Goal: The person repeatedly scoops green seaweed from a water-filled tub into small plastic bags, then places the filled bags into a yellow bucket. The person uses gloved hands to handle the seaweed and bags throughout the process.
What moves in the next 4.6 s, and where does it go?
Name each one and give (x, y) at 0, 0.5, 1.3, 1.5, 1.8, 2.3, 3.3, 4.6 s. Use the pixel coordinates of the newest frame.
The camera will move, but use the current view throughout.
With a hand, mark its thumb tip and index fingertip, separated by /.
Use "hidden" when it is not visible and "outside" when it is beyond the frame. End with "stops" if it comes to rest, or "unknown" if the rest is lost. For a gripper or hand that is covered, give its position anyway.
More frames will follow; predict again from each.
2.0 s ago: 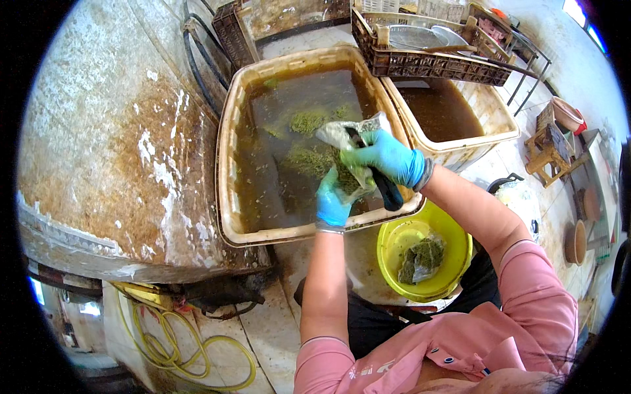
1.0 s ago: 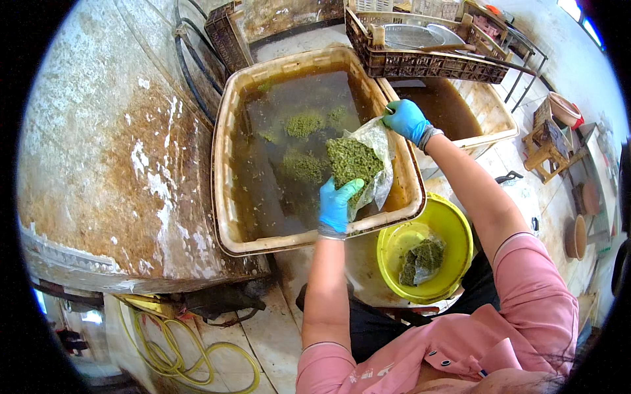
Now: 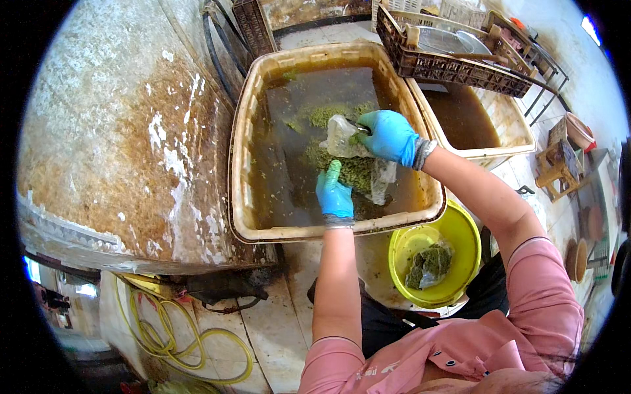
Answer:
clear plastic seaweed bag: (357, 156) (359, 150) (408, 137) (448, 165) (509, 175) (539, 217) (441, 161) hidden
black-handled knife: (363, 129) (396, 159) (459, 157) (491, 183) (537, 203) (540, 244) (459, 190) (489, 266)
left hand: (338, 163)/(335, 162) (337, 162)/(329, 162) (331, 157)/(341, 162) (333, 120)/(342, 126) (386, 128)/(379, 124) (383, 188)/(379, 181) (386, 189)/(379, 186) (394, 193)/(388, 192)
right hand: (361, 133)/(367, 128) (369, 119)/(376, 119) (430, 121)/(438, 124) (470, 153)/(475, 155) (535, 173)/(533, 170) (553, 218)/(549, 225) (462, 137)/(459, 142) (480, 235)/(479, 232)

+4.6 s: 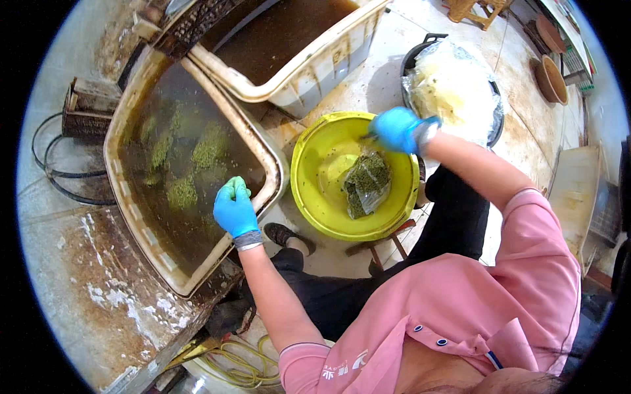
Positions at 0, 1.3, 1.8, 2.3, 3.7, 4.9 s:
clear plastic seaweed bag: (368, 183) (342, 154) (209, 208) (196, 219) (176, 211) (188, 179)
black-handled knife: (420, 167) (399, 170) (343, 152) (181, 197) (168, 176) hidden
left hand: (239, 183)/(236, 183) (246, 178)/(231, 165) (212, 206)/(204, 190) (196, 211)/(190, 201) (189, 207)/(168, 218) (194, 203)/(194, 204)
right hand: (383, 139)/(383, 134) (369, 140)/(351, 121) (268, 160)/(278, 144) (167, 217)/(167, 194) (176, 189)/(177, 180) (187, 109)/(182, 107)

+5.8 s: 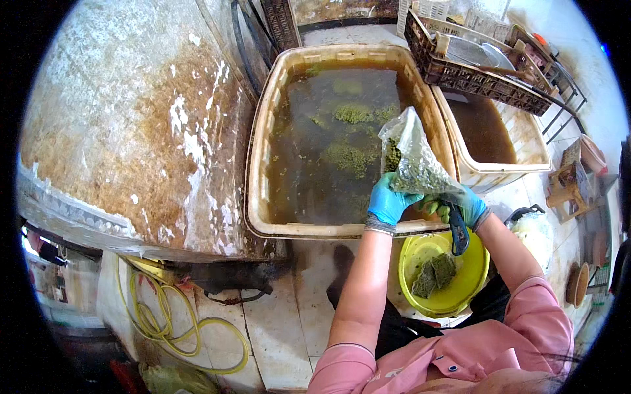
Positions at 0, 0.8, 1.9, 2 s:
clear plastic seaweed bag: (412, 160) (364, 89) (435, 130) (434, 133)
black-handled knife: (457, 229) hidden (493, 153) (492, 155)
left hand: (390, 168)/(407, 163) (348, 163)/(354, 156) (402, 164)/(407, 160) (400, 165)/(406, 159)
right hand: (440, 189)/(428, 188) (398, 74)/(400, 74) (458, 112)/(458, 108) (456, 113)/(458, 112)

